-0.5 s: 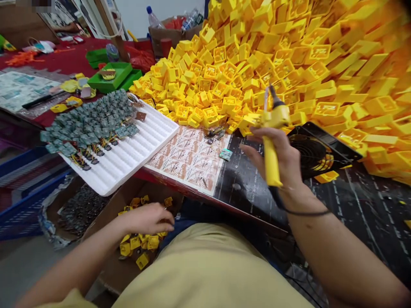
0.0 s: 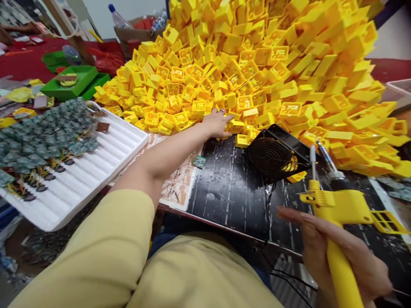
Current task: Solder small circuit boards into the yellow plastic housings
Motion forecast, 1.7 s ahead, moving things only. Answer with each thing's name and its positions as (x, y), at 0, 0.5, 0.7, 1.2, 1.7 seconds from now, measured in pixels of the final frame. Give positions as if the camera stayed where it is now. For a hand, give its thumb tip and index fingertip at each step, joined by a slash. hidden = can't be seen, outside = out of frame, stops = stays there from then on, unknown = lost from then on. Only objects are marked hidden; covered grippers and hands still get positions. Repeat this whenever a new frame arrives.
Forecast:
yellow soldering gun: (337, 210) (288, 193) (264, 191) (253, 191) (254, 188)
yellow plastic housing: hidden (216, 181) (208, 191) (205, 195) (207, 197)
yellow plastic housing: hidden (231, 197) (230, 203) stops
left hand: (230, 134)/(233, 116) (218, 200)/(234, 199) (209, 206)/(217, 187) (208, 207)/(209, 181) (211, 210)/(210, 179)
right hand: (295, 217)/(304, 206) (260, 214)/(257, 207) (234, 225)/(242, 206) (229, 216)/(233, 203) (230, 213)/(234, 201)

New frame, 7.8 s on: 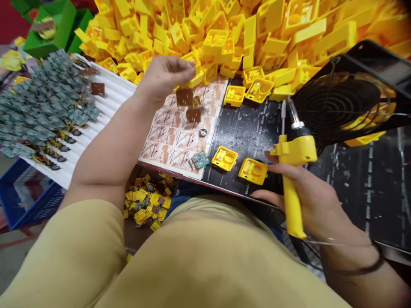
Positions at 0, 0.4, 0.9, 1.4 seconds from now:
yellow soldering gun: (294, 152) (297, 150) (319, 174) (301, 213)
yellow plastic housing: (253, 171) (250, 167) (240, 166) (240, 166)
brown circuit board with wires: (186, 98) (172, 56) (203, 119) (203, 119)
left hand: (203, 52)/(194, 73) outside/(169, 3) (225, 155)/(227, 159) (222, 159)/(221, 162)
right hand: (257, 189)/(265, 172) (248, 177)/(261, 162) (283, 192)/(281, 189) (298, 235)/(308, 207)

